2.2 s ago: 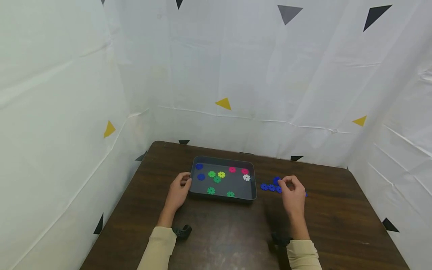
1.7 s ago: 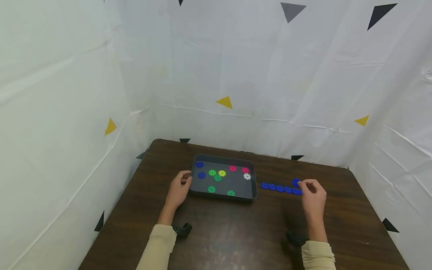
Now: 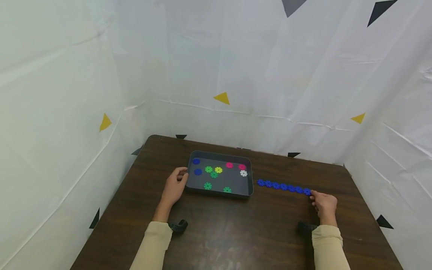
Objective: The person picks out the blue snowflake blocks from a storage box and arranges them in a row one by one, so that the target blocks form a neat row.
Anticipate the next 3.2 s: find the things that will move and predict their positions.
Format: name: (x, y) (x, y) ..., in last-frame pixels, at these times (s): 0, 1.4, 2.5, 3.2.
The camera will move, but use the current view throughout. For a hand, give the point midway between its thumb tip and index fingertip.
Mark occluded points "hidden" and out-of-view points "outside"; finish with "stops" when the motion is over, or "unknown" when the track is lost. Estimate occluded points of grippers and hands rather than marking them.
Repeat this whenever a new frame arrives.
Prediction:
right hand: (308, 191) (304, 188) (245, 173) (216, 170)

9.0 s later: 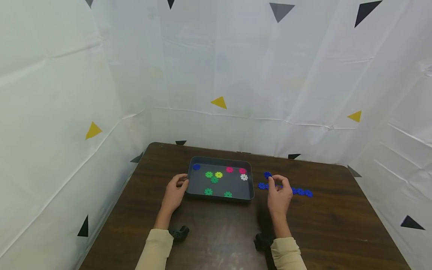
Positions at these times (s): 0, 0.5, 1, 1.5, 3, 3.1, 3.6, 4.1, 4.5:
blue snowflake block: (268, 175) (281, 178) (298, 179) (313, 183) (317, 193) stops
right hand: (270, 176) (283, 178) (299, 178) (312, 182) (317, 194) (317, 193) (317, 193) (318, 192) (311, 187)

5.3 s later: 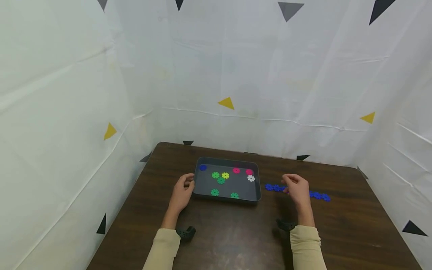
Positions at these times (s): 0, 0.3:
right hand: (282, 174) (264, 170)

